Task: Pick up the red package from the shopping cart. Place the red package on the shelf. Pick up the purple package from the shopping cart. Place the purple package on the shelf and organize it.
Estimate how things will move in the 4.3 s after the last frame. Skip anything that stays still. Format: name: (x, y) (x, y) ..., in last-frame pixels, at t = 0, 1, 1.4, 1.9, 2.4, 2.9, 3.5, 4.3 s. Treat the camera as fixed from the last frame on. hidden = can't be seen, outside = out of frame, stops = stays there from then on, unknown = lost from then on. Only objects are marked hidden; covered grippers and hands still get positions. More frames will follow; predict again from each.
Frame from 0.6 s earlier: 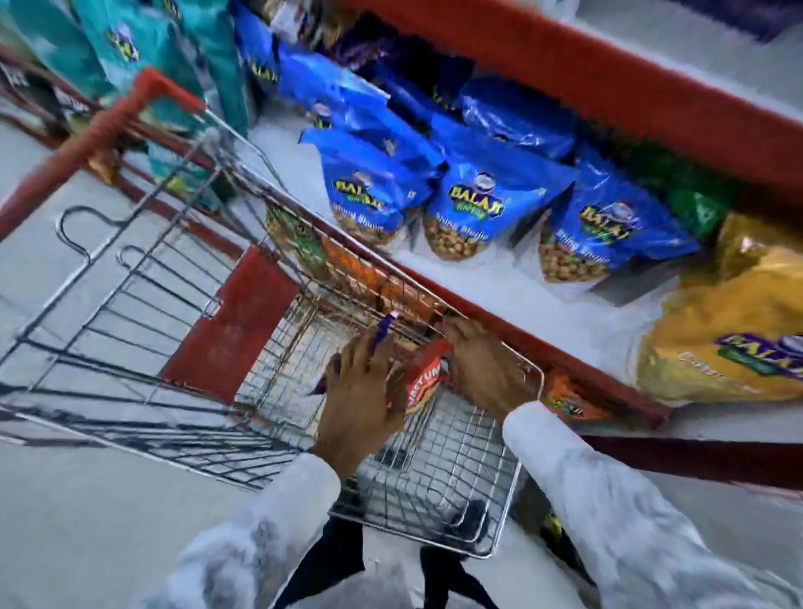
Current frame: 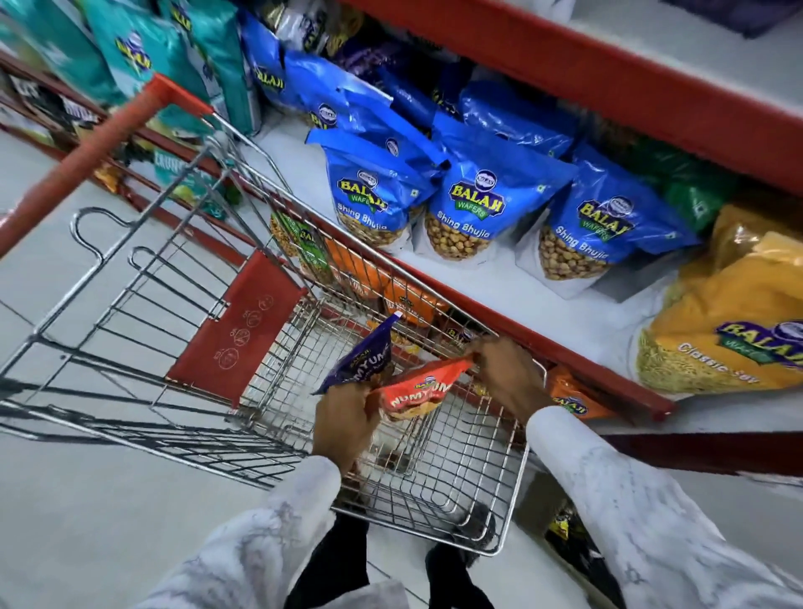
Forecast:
red Numyums snack packet: (418, 392) hidden outside outside outside stops
purple Numyums snack packet: (361, 364) (361, 364) (361, 364) (361, 364) (361, 364) (361, 364) (376, 376) (686, 80)

